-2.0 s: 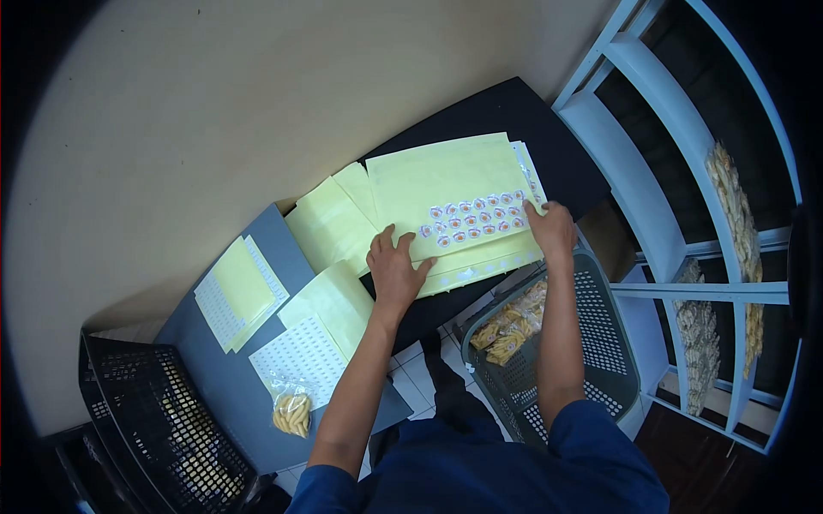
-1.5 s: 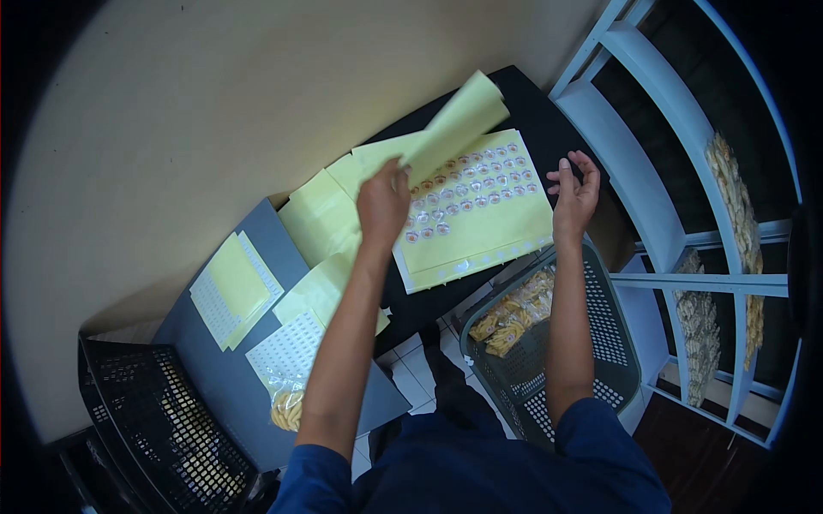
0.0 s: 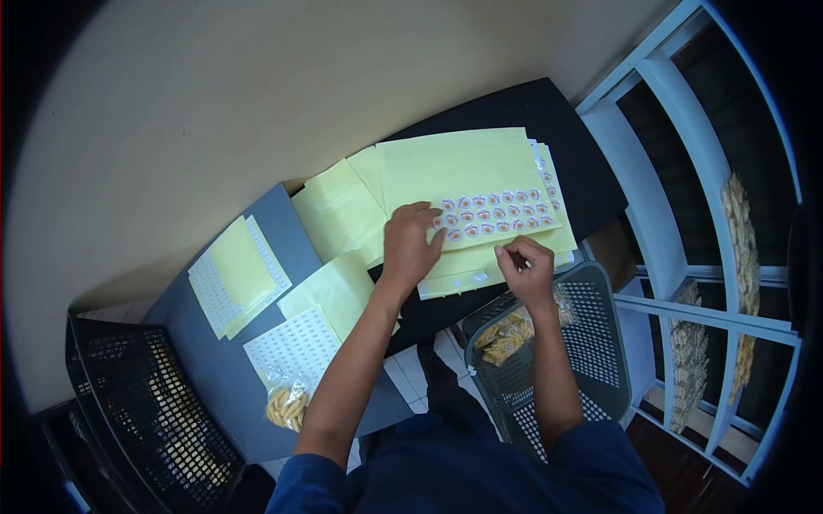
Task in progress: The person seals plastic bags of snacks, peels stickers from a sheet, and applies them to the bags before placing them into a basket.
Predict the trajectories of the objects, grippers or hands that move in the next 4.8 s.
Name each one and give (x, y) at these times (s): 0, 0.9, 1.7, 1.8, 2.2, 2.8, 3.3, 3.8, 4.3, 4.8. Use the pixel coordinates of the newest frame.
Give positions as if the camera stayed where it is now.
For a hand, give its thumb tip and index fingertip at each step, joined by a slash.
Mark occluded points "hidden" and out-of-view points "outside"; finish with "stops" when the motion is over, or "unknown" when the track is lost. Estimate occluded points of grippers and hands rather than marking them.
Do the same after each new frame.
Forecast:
left hand: (446, 236)/(441, 215) (429, 252)/(420, 225) (429, 252)/(421, 223) (430, 252)/(420, 223) (428, 251)/(420, 221) (428, 252)/(427, 213) stops
right hand: (498, 249)/(506, 257) (438, 232)/(441, 227) (437, 225)/(441, 218) (439, 225)/(440, 220) (439, 224)/(441, 218) (441, 221)/(443, 218) (445, 221)/(442, 218) (443, 228)/(441, 222) (437, 227)/(438, 224) (440, 232)/(440, 232)

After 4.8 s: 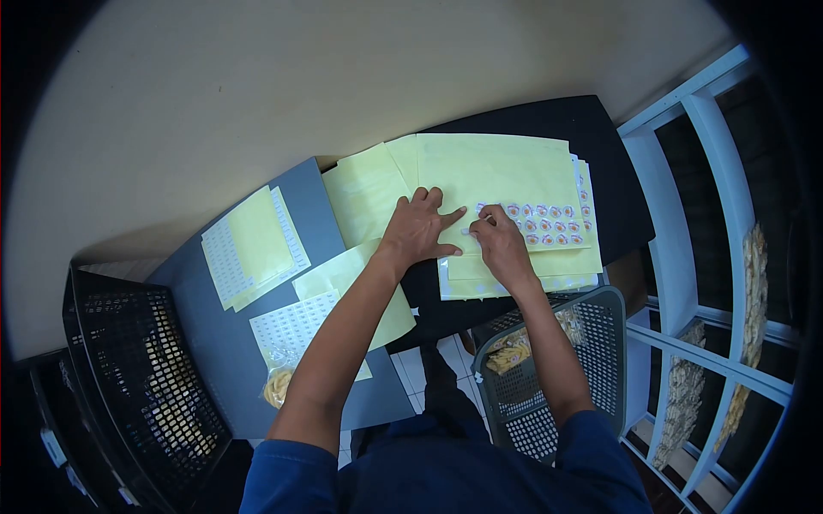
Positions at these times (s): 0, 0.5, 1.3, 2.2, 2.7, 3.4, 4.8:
clear bag of yellow snack sticks: (278, 383) (278, 383) (251, 416) (219, 443) (218, 440) (219, 447) (243, 448)
round red and white sticker: (467, 231) (480, 244) (318, 401) (253, 411) (253, 409) (256, 412) (281, 418)
left hand: (458, 254)/(461, 210) (454, 254)/(460, 212) (279, 398)/(257, 375) (241, 403)/(254, 388) (244, 405)/(253, 389) (250, 411)/(253, 393) (257, 408)/(275, 392)
right hand: (476, 232)/(475, 232) (488, 248)/(490, 245) (316, 403)/(321, 399) (250, 415)/(256, 406) (250, 411)/(257, 403) (256, 418)/(256, 410) (276, 418)/(277, 380)

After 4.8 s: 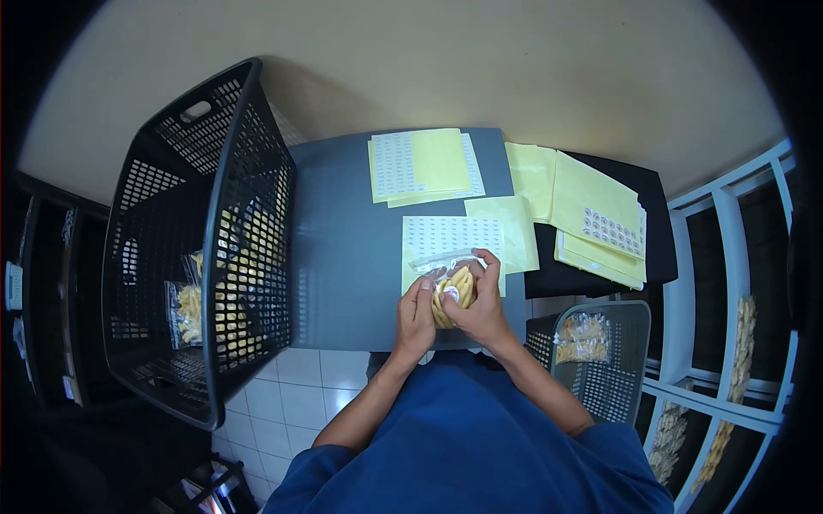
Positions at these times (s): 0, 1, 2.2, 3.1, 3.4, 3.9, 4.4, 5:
clear bag of yellow snack sticks: (450, 289) (478, 328) (539, 358) hidden hidden hidden hidden hidden
round red and white sticker: (451, 294) (477, 328) hidden hidden hidden hidden hidden hidden
large black plastic basket: (203, 251) (203, 251) (203, 251) (203, 251) (181, 274) (170, 280) (177, 269) (204, 264)
left hand: (425, 280)/(443, 273) (461, 310)/(477, 316) (561, 365)/(570, 357) (375, 341)/(379, 334) (284, 392)/(290, 384) (103, 364)/(99, 351) (139, 406)/(99, 398) (185, 396)/(130, 406)
right hand: (446, 293)/(474, 252) (483, 320)/(518, 301) (540, 361)/(541, 369) (488, 251)/(496, 257) (209, 232)/(215, 229) (172, 234)/(175, 222) (286, 246)/(280, 230) (295, 256)/(305, 238)

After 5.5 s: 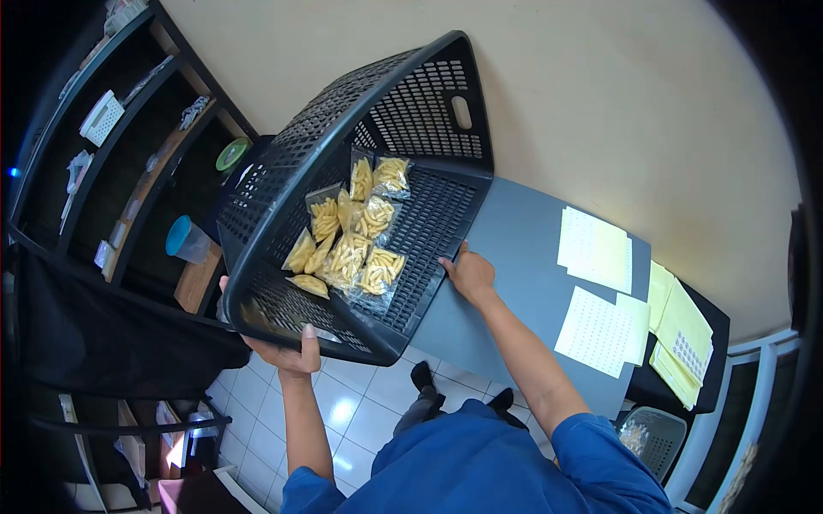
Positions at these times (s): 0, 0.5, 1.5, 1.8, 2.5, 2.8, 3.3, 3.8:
clear bag of yellow snack sticks: hidden hidden (499, 234) (561, 311) (577, 346) (572, 355) (553, 346) (553, 351)
left hand: (304, 328)/(233, 299) (336, 397)/(279, 389) (489, 246)/(491, 228) (543, 332)/(563, 328) (573, 318)/(573, 317) (572, 329)/(572, 328) (550, 327)/(550, 328) (551, 311)/(550, 317)
right hand: (442, 262)/(468, 244) (555, 320)/(560, 311) (586, 343)/(577, 346) (571, 320)/(566, 312) (581, 342)/(584, 335) (584, 338)/(582, 336) (566, 341)/(565, 340) (580, 329)/(578, 328)

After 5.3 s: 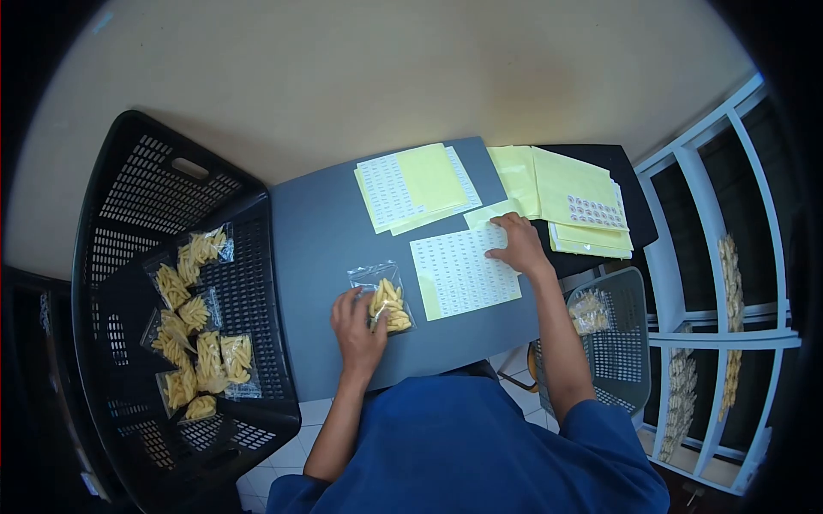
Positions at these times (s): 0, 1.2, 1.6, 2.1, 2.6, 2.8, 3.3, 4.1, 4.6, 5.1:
clear bag of yellow snack sticks: (383, 301) (391, 299) (389, 313) (389, 313) (389, 313) (389, 313) (389, 313) (389, 313) (396, 308) (410, 304)
sheet of small white labels: (464, 271) (465, 278) (480, 261) (477, 256) (470, 264) (472, 265) (475, 263) stops
small white label: hidden hidden hidden hidden (435, 267) (439, 269) (448, 263) (457, 278) (464, 285) (428, 294)
left hand: (383, 314)/(371, 295) (420, 330)/(422, 318) (418, 280)/(406, 257) (427, 265)/(422, 250) (429, 267)/(423, 255) (433, 269)/(426, 255) (437, 264)/(432, 255) (435, 291)/(441, 278) (376, 295)/(354, 283) (384, 288)/(387, 281)
right hand: (491, 254)/(495, 224) (490, 261)/(499, 235) (518, 244)/(534, 205) (508, 229)/(527, 200) (443, 272)/(443, 265) (445, 272)/(446, 265) (452, 263)/(454, 260) (461, 285)/(461, 276) (463, 290)/(463, 288) (432, 299)/(434, 293)

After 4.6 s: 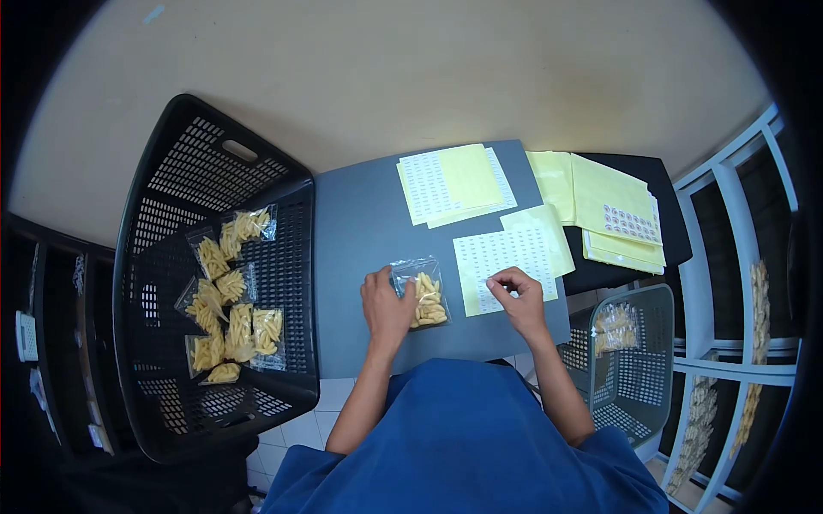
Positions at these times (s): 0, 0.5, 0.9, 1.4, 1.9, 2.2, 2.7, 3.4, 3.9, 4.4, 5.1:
clear bag of yellow snack sticks: (423, 294) (437, 293) (443, 293) (444, 294) (443, 295) (442, 295) (442, 298) (442, 282) stops
small white label: (491, 280) (455, 285) (433, 273) (431, 273) (432, 275) (427, 273) (426, 276) hidden hidden hidden hidden
left hand: (407, 282)/(388, 269) (415, 276)/(418, 270) (429, 278)/(431, 271) (432, 278)/(434, 270) (426, 280)/(428, 273) (425, 274)/(429, 271) (422, 273)/(424, 276) (482, 250)/(475, 232) (588, 225)/(577, 195) (591, 214)/(586, 210) (588, 215)/(586, 211)
right hand: (489, 284)/(490, 283) (458, 290)/(461, 284) (437, 276)/(440, 270) (435, 274)/(440, 269) (436, 274)/(441, 270) (434, 275)/(454, 258) (438, 278)/(467, 247) (619, 241)/(619, 240) (640, 244)/(643, 241) (621, 221)/(623, 216) (616, 217)/(618, 218)

